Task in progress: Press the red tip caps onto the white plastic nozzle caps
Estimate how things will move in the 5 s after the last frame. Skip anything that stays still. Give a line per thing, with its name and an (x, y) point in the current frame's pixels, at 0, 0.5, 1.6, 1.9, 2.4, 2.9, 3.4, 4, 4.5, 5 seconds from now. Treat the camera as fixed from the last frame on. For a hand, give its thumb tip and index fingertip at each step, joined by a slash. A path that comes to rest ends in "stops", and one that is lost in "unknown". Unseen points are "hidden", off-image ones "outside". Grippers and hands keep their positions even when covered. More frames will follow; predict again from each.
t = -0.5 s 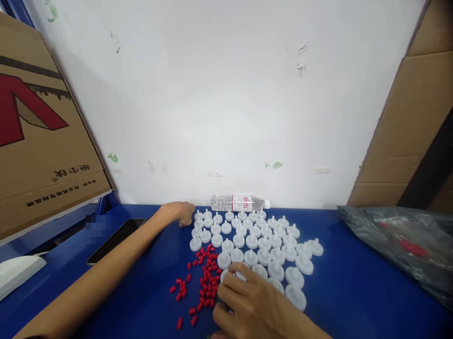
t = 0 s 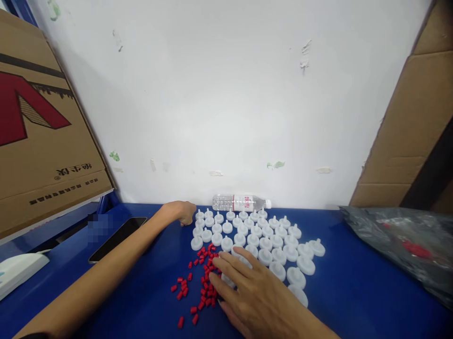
white plastic nozzle cap: (228, 280) (234, 271) stops
right hand: (216, 300)/(211, 276) (224, 286)/(222, 265) (221, 285)/(223, 265) (222, 284)/(223, 267) (222, 286)/(221, 276) (222, 285)/(220, 275) (222, 284)/(220, 276) (225, 285)/(224, 282) (225, 285)/(226, 286) (226, 284)/(226, 287)

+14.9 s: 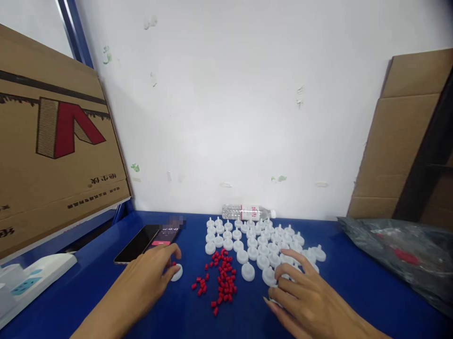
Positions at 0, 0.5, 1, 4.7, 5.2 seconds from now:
white plastic nozzle cap: (275, 301) (268, 308) (268, 307) hidden hidden
left hand: (175, 266)/(180, 261) (185, 290)/(189, 287) (187, 280)/(190, 289) (196, 298)/(209, 294) (190, 281)/(199, 280)
right hand: (274, 295)/(274, 307) (269, 302)/(269, 309) (260, 308)/(262, 303) (274, 288)/(264, 288) (274, 286)/(262, 287)

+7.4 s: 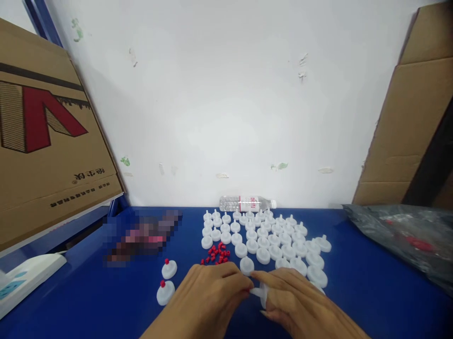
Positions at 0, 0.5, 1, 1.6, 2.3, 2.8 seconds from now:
white plastic nozzle cap: (264, 295) (254, 291) (245, 288) (190, 270) stops
red tip cap: hidden (257, 293) (233, 284) (187, 263) stops
left hand: (242, 290)/(250, 300) (257, 297)/(250, 308) (228, 284)/(231, 291) (176, 263)/(185, 264) (194, 303)/(205, 302) (199, 285)/(207, 290)

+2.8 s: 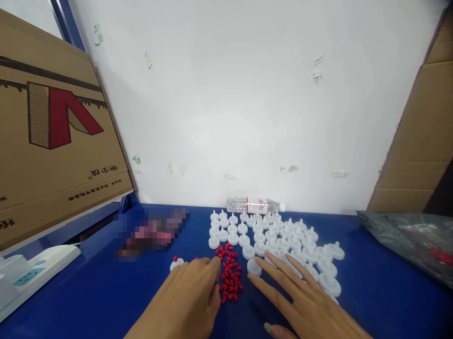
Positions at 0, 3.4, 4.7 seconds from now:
white plastic nozzle cap: (254, 267) (287, 312) (194, 290)
left hand: (208, 284)/(216, 290) (264, 304)/(260, 320) (182, 277)/(189, 284)
right hand: (265, 322)/(249, 277) (284, 323)/(270, 311) (274, 300)/(262, 261)

